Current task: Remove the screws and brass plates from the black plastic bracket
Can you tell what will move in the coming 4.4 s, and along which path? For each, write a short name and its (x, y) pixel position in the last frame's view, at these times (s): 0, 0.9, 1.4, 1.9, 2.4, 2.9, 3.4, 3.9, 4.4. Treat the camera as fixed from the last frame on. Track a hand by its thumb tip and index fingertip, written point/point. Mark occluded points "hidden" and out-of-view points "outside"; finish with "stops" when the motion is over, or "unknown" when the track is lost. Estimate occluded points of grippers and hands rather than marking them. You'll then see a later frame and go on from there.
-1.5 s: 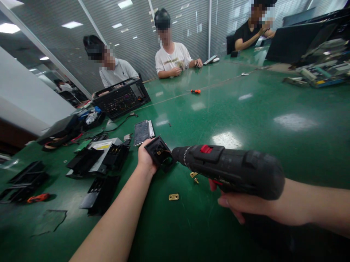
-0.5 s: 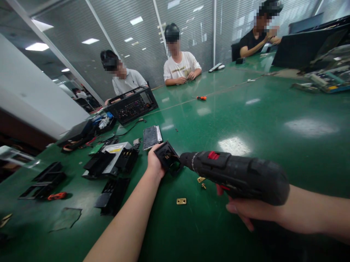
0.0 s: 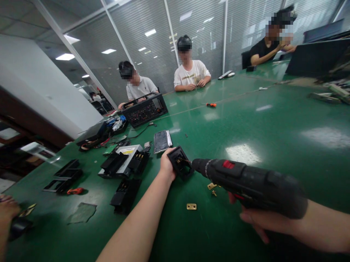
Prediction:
black cordless drill: (252, 185) (249, 179) (254, 182) (245, 176) (250, 182) (256, 184) stops
right hand: (232, 215)/(222, 200) (242, 204)/(219, 166) (241, 205)/(218, 172) (244, 214)/(212, 177) (245, 216)/(216, 175) (247, 215)/(217, 178) (249, 217)/(225, 190) (245, 208)/(224, 172) (245, 215)/(217, 173)

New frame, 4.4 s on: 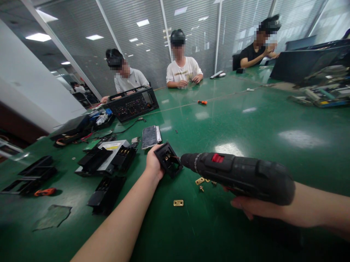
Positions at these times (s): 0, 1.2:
right hand: (228, 207)/(203, 167) (231, 202)/(211, 176)

